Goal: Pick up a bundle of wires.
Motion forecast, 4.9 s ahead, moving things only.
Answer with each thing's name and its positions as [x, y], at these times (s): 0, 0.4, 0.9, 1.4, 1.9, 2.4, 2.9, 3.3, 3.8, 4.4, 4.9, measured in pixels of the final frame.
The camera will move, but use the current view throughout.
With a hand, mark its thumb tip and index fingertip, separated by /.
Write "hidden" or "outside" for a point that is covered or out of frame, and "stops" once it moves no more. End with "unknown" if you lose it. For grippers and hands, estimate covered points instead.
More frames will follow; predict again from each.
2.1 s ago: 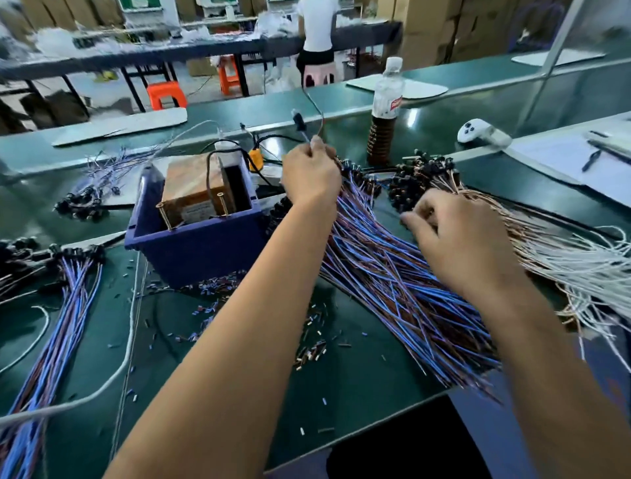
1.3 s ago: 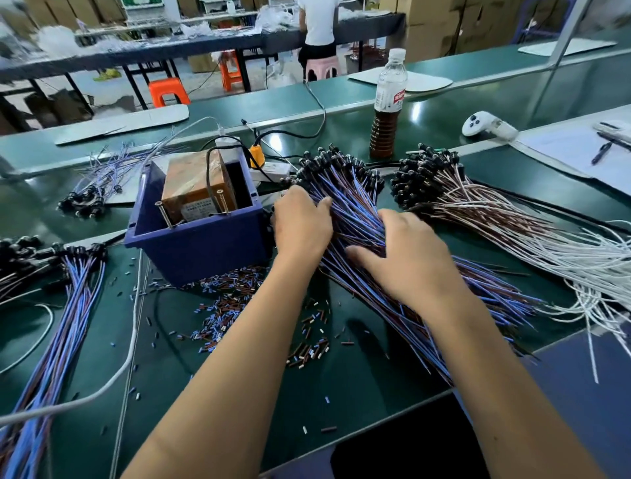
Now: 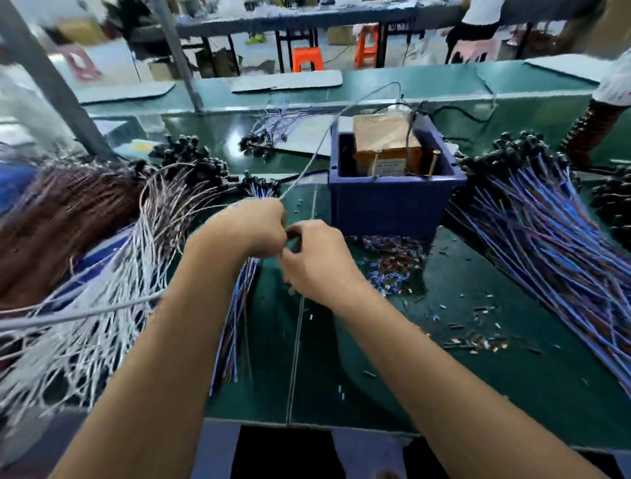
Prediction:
blue and brown wire with black lamp socket: hidden hidden hidden hidden hidden [316, 205] [316, 198] [308, 226] [317, 219] [356, 223] [407, 218]
small bundle of blue and brown wires: [240, 286] [242, 280] [255, 284] [283, 247] [300, 256] [285, 256] [279, 250] [268, 252] [282, 262] [259, 272] [257, 274]
left hand: [272, 238]/[269, 246] [251, 206]/[249, 202] [258, 210]/[259, 206] [304, 176]/[305, 177] [298, 185]/[298, 198] [288, 167]/[262, 180] [308, 152]/[311, 163] [288, 145]/[292, 156] [307, 138]/[326, 152] [271, 171]/[273, 183] [324, 50]/[381, 91]
right hand: [281, 251]/[286, 254] [249, 238]/[264, 235] [264, 245]/[272, 254] [296, 213]/[299, 242] [301, 248]/[306, 274] [327, 215]/[316, 230] [331, 210]/[317, 218] [327, 238]/[317, 247] [319, 206]/[312, 223] [354, 169]/[339, 179] [371, 111]/[363, 132]

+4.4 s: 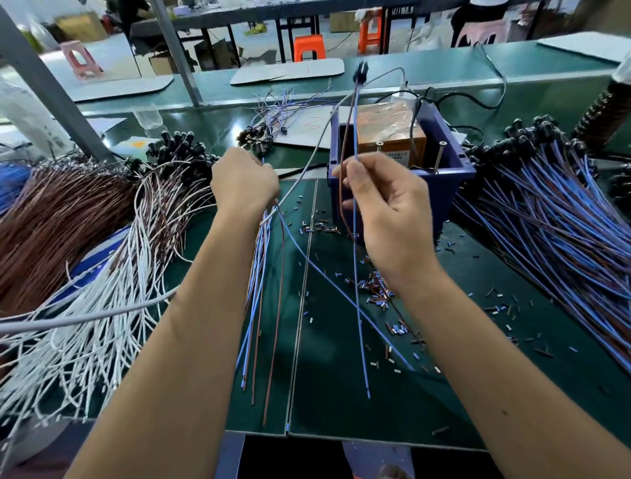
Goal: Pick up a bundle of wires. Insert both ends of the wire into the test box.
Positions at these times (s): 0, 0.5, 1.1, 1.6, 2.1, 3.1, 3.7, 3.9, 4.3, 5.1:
blue and brown wire with black lamp socket: [355, 222] [409, 217] [391, 214] [405, 210] [401, 217] [392, 207] [382, 243] [386, 247] [384, 246] [390, 252]
small bundle of blue and brown wires: [258, 272] [253, 275] [247, 280] stops
left hand: [267, 167]/[269, 180] [314, 35]/[378, 79] [383, 140]/[392, 169] [385, 201]/[365, 227] [397, 220]/[396, 230] [395, 215]/[399, 228] [359, 185]/[364, 180] [359, 184]/[368, 179] [353, 185]/[365, 199] [346, 180]/[355, 173]
right hand: [351, 165]/[336, 176] [367, 102]/[359, 125] [406, 215]/[411, 224] [427, 199]/[424, 210] [417, 204]/[416, 226] [411, 211]/[408, 213] [462, 179]/[456, 178] [459, 175]/[448, 173] [455, 173]/[445, 167] [481, 179]/[470, 174]

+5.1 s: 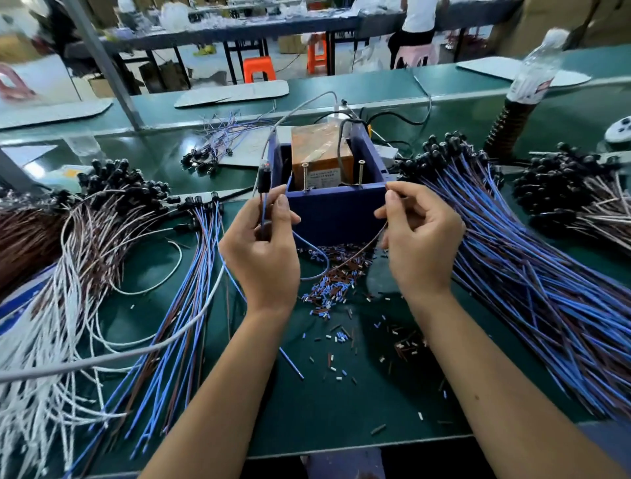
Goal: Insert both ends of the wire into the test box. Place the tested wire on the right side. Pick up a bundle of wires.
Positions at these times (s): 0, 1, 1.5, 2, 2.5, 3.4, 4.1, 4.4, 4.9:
blue and brown wire with black lamp socket: [325, 265] [513, 130] [507, 200] hidden hidden hidden hidden hidden hidden
blue and brown wire with black lamp socket: hidden hidden hidden hidden hidden [207, 238] [301, 228] [358, 224] [350, 232]
small bundle of blue and brown wires: [187, 311] [187, 311] [187, 311] [187, 311] [177, 326] [184, 304] stops
left hand: [276, 201]/[284, 194] [452, 31]/[471, 63] [479, 151]/[460, 174] [255, 256]/[263, 270] [185, 239]/[186, 243] [160, 155]/[170, 152] [200, 108]/[234, 140] [366, 219]/[353, 222] [353, 229]/[345, 238]
right hand: [397, 192]/[388, 188] [609, 171]/[596, 187] [551, 224]/[559, 237] [285, 266]/[296, 274] [197, 268]/[217, 281] [212, 217]/[215, 225] [377, 211]/[372, 219] [363, 219]/[361, 233] [367, 219]/[367, 233]

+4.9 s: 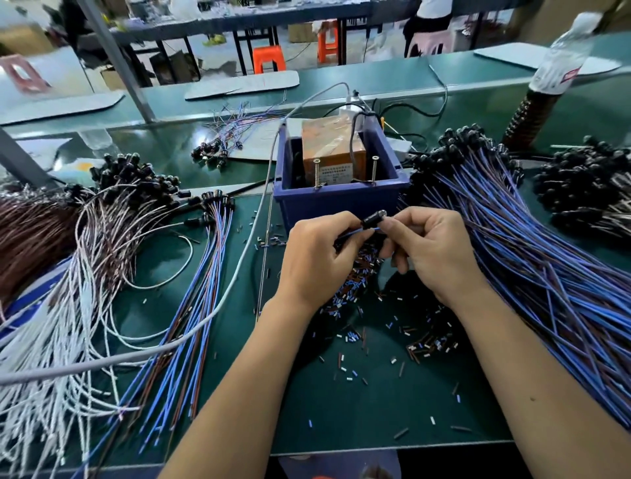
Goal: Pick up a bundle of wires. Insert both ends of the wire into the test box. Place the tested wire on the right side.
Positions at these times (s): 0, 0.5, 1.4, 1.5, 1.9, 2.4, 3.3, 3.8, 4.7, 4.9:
blue and brown wire with black lamp socket: [363, 229] [366, 234] [355, 218] [360, 217] [338, 252] [331, 256] [335, 251] [443, 281] [531, 211] hidden
left hand: [365, 226]/[358, 235] [364, 229]/[357, 250] [350, 219]/[355, 234] [356, 221]/[361, 237] [300, 190]/[301, 184] [292, 204]/[304, 193] [297, 208]/[310, 198] [390, 136]/[437, 144] [496, 120]/[489, 138] [493, 126]/[502, 147]
right hand: [380, 216]/[381, 231] [381, 217]/[385, 240] [363, 215]/[360, 215] [363, 216]/[361, 216] [392, 201]/[388, 200] [399, 188]/[392, 174] [393, 192]/[387, 174] [510, 162]/[535, 108] [585, 254]/[574, 253] [574, 255]/[578, 217]

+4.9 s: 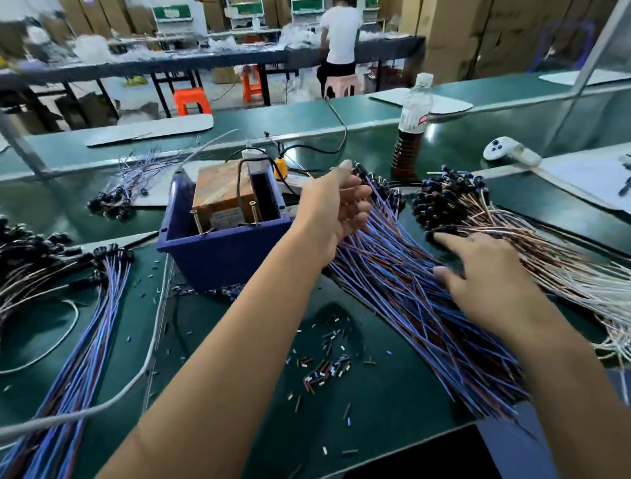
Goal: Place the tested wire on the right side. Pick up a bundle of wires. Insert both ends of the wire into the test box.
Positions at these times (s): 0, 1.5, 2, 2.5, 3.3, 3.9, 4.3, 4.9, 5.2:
blue and brown wire with black lamp socket: hidden [139, 299] [255, 290] [257, 291] [233, 265] [248, 279] [249, 276] [228, 274] [232, 270]
left hand: [350, 169]/[360, 186] [142, 262]/[142, 263] [160, 259]/[153, 262] [214, 237]/[241, 275] [237, 259]/[233, 275] [239, 281]/[243, 270] [244, 274]/[245, 278] [221, 264]/[222, 285] [230, 263]/[235, 277]
right hand: [435, 268]/[435, 236] [141, 310]/[144, 323] [334, 292]/[338, 307] [287, 272]/[275, 283] [255, 274]/[252, 277] [273, 261]/[269, 268] [265, 264]/[269, 276] [281, 248]/[287, 262] [245, 275]/[247, 271]

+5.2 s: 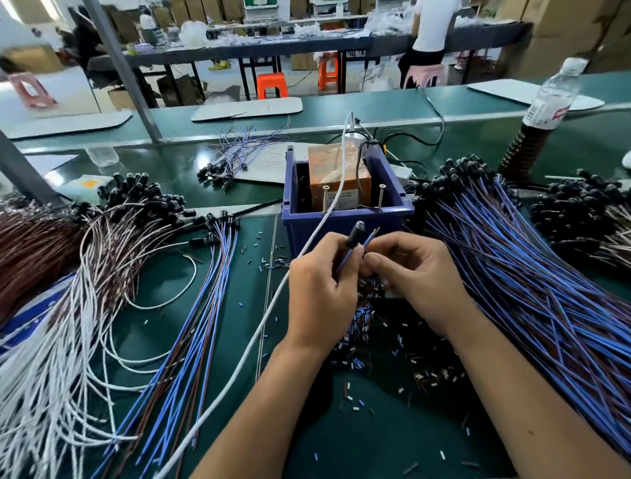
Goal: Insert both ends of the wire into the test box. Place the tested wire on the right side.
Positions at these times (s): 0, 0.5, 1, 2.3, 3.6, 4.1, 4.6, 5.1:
blue and brown wire with black lamp socket: [353, 251] [359, 268] [351, 281] [352, 302] outside [560, 179] [544, 252] hidden
left hand: [353, 243]/[356, 258] [338, 235]/[341, 242] [307, 215]/[313, 223] [311, 229]/[323, 240] [525, 143]/[550, 157] [500, 87]/[521, 89] [475, 174]/[457, 191] [414, 255]/[411, 279]
right hand: [366, 257]/[366, 254] [396, 229]/[391, 239] [416, 210]/[408, 209] [401, 218]/[394, 203] outside [607, 252]/[594, 260] [611, 294]/[618, 297] [415, 279]/[414, 280]

